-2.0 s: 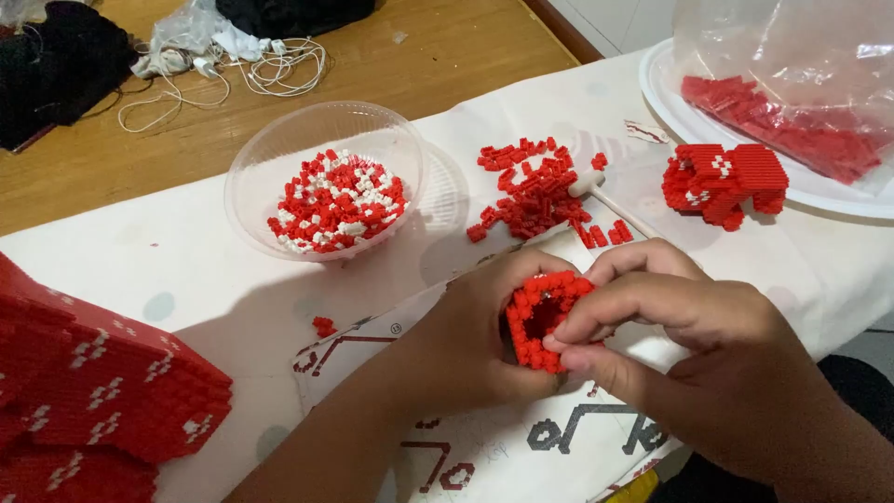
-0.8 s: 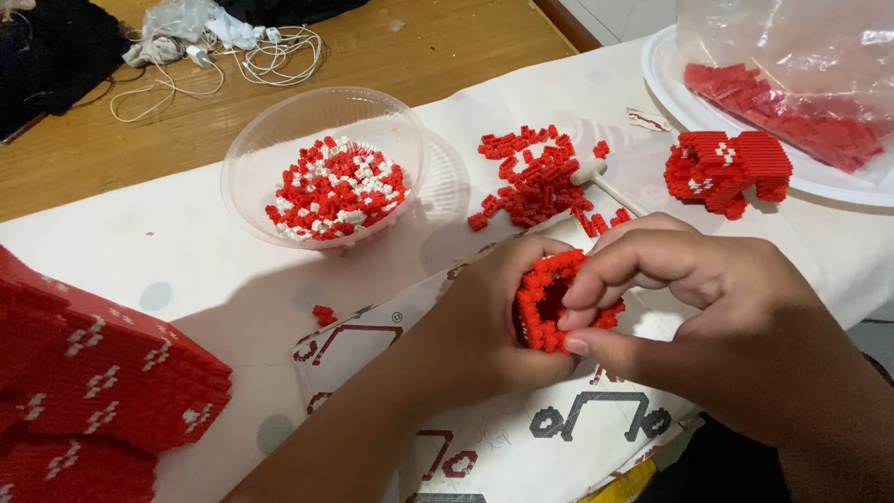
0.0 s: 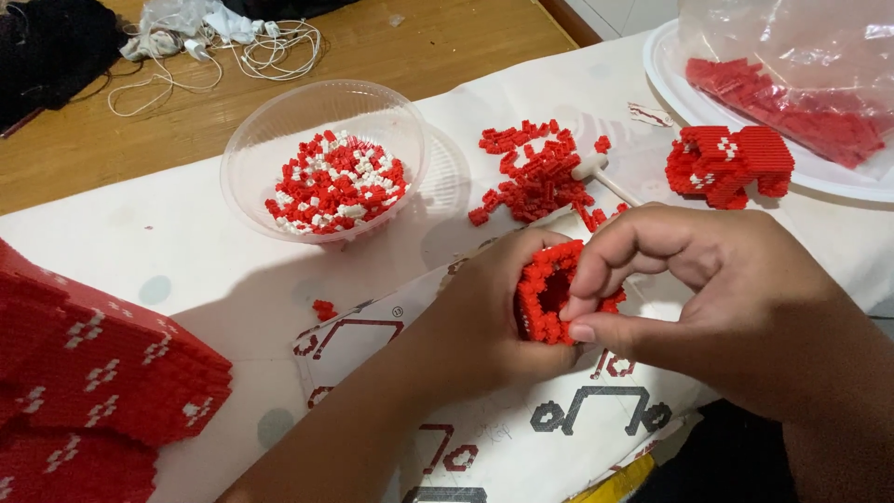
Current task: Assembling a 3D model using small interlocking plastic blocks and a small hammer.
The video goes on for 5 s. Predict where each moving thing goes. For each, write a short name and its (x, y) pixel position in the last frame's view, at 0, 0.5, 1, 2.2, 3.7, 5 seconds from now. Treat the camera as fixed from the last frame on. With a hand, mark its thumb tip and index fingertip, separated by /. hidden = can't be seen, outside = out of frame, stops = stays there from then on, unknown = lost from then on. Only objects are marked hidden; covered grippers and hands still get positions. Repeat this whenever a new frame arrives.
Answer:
hollow red block model section: (559, 292) (558, 290) (557, 290) (560, 290) (548, 255) (574, 287)
small white hammer: (616, 189) (616, 189) (616, 189) (616, 189) (616, 189) (713, 237)
left hand: (589, 349)/(567, 292) (582, 352)/(574, 280) (588, 350)/(566, 288) (578, 348)/(573, 290) (583, 284)/(543, 225) (590, 356)/(589, 289)
right hand: (571, 334)/(584, 304) (571, 331)/(614, 312) (569, 331)/(630, 321) (579, 323)/(560, 296) (665, 239)/(668, 166) (738, 284)/(739, 259)

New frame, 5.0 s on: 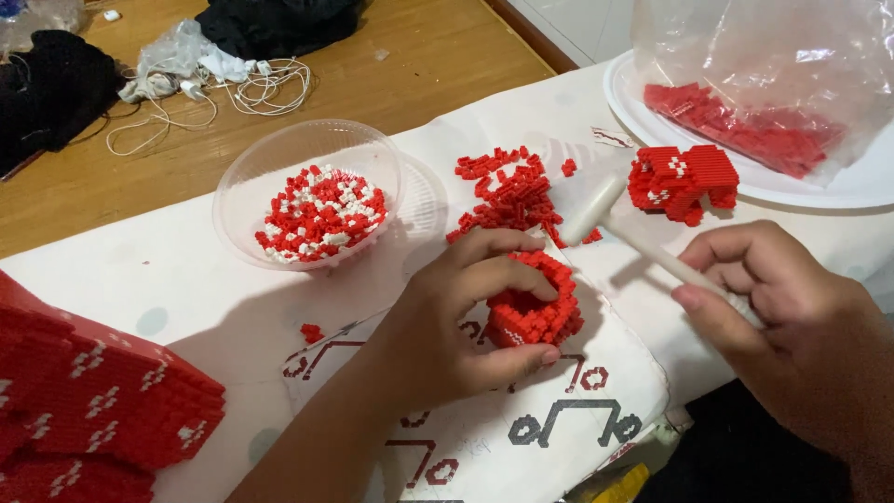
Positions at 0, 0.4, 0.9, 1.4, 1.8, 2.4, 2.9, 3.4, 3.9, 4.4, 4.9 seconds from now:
small white hammer: (650, 251) (646, 295) (715, 270) (668, 296) (721, 292) (628, 323) (673, 293) (697, 285) (618, 245) (571, 218) (571, 218)
left hand: (551, 364)/(545, 303) (542, 347)/(544, 306) (542, 347)/(538, 307) (540, 346)/(537, 306) (542, 345)/(539, 308) (539, 350)/(535, 313) (535, 353)/(543, 265) (552, 354)/(557, 300) (548, 352)/(545, 302) (536, 338)/(528, 266) (550, 362)/(549, 252)
right hand: (686, 292)/(687, 269) (708, 327)/(669, 302) (775, 318)/(746, 281) (739, 340)/(712, 303) (766, 338)/(729, 315) (701, 352)/(657, 321) (762, 335)/(735, 305) (776, 335)/(742, 300) (639, 271)/(645, 268) (583, 308)/(568, 279) (573, 345)/(554, 324)

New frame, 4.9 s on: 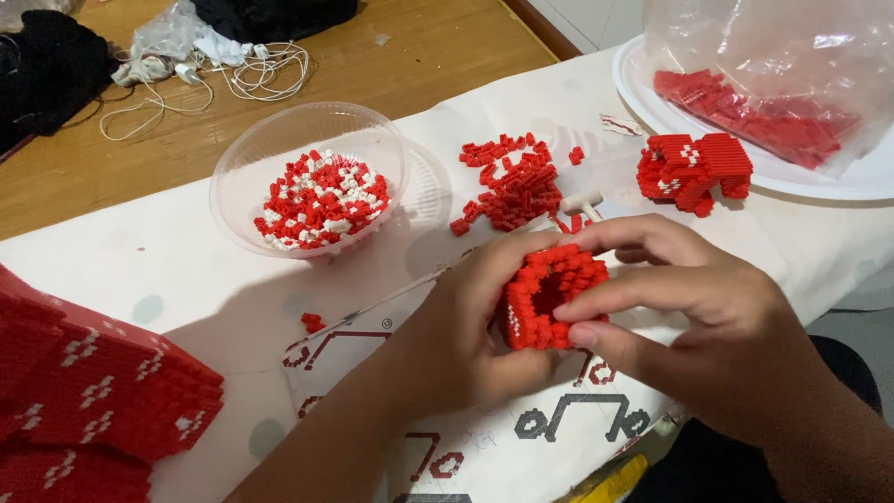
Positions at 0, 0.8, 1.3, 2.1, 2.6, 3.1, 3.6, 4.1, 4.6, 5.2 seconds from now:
hollow red block model section: (550, 296) (548, 300) (550, 303) (552, 309) (550, 308) (547, 296) (546, 258) (537, 260) (560, 272) (556, 285)
left hand: (557, 355)/(558, 240) (579, 351)/(567, 249) (576, 357)/(561, 248) (580, 362)/(565, 260) (575, 361)/(558, 251) (579, 355)/(550, 249) (568, 329)/(509, 213) (492, 288)/(530, 205) (567, 295)/(529, 194) (566, 292)/(570, 233)
right hand: (581, 337)/(562, 316) (573, 343)/(562, 328) (577, 346)/(570, 333) (578, 359)/(573, 339) (577, 359)/(574, 340) (568, 344)/(596, 348) (615, 283)/(613, 263) (618, 315)/(614, 199) (539, 331)/(589, 243) (578, 318)/(588, 274)

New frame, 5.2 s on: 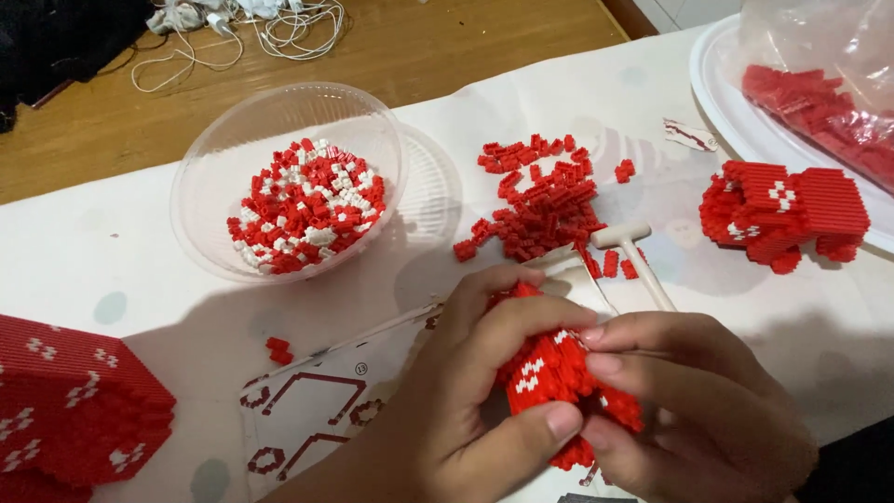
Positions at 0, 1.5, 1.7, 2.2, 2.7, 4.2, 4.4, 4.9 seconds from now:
hollow red block model section: (562, 377) (564, 384) (565, 389) (563, 398) (556, 427) (557, 422) (555, 430) (544, 418)
left hand: (570, 413)/(590, 316) (566, 456)/(603, 336) (554, 431)/(606, 350) (568, 460)/(608, 363) (570, 492)/(607, 398) (566, 468)/(600, 374) (567, 477)/(593, 383) (562, 459)/(581, 372)
right hand: (588, 412)/(609, 362) (587, 437)/(606, 419) (584, 435)/(605, 430) (587, 449)/(602, 447) (591, 458)/(584, 413) (580, 436)/(600, 402) (584, 441)/(592, 397) (592, 420)/(578, 381)

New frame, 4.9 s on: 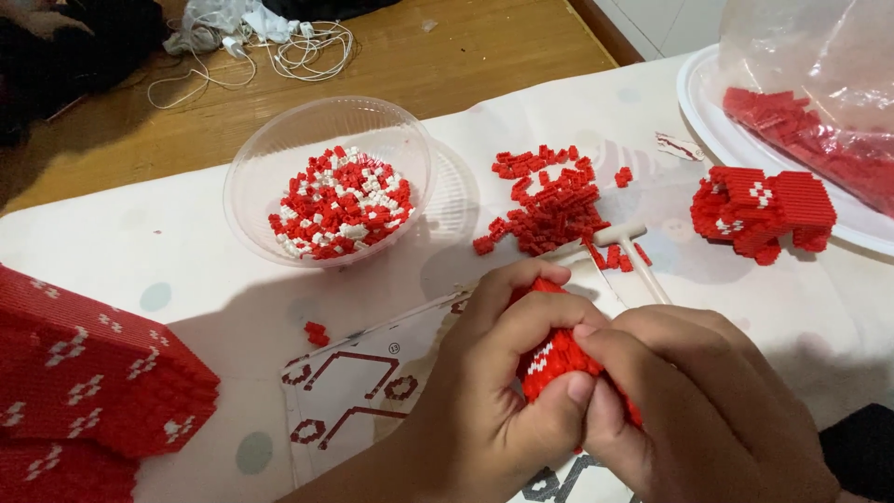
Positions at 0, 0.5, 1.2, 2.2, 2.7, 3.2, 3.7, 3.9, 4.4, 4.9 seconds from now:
hollow red block model section: (567, 361) (575, 369) (591, 344) (592, 370) (590, 369) (587, 367) (580, 364) (582, 367) (582, 363) (579, 334)
left hand: (588, 378)/(597, 322) (570, 409)/(607, 329) (588, 381)/(602, 283) (599, 451)/(609, 288) (593, 442)/(590, 391) (590, 447)/(587, 398) (583, 456)/(577, 388) (590, 460)/(583, 398) (595, 454)/(577, 389) (595, 415)/(574, 347)
right hand: (606, 364)/(594, 332) (607, 379)/(606, 335) (631, 369)/(631, 307) (621, 394)/(617, 359) (637, 422)/(609, 402) (629, 399)/(632, 430) (612, 409)/(613, 401) (602, 410)/(598, 391) (591, 395)/(592, 390) (602, 351)/(589, 344)

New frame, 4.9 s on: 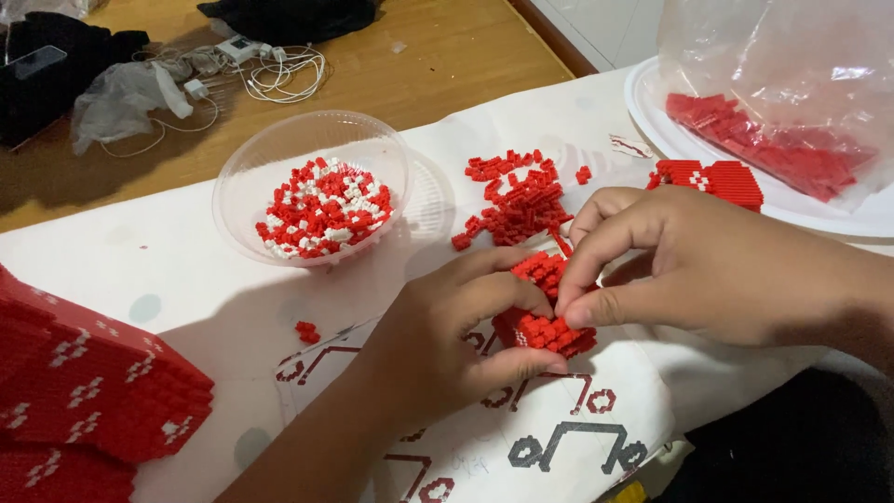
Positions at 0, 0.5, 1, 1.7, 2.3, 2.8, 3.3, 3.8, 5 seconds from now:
small white hammer: (593, 243) (593, 243) (593, 243) (593, 243) (593, 243) hidden hidden hidden (685, 223)
left hand: (564, 373)/(543, 315) (568, 380)/(539, 330) (566, 380)/(543, 331) (569, 378)/(545, 324) (561, 370)/(536, 315) (561, 368)/(535, 317) (562, 368)/(528, 314) (541, 347)/(551, 302) (547, 343)/(541, 296)
right hand: (569, 324)/(558, 319) (572, 335)/(564, 346) (565, 337)/(564, 347) (569, 333)/(567, 344) (562, 322)/(564, 342) (567, 339)/(568, 347) (555, 334)/(560, 341) (564, 325)/(565, 309) (695, 274)/(706, 270)

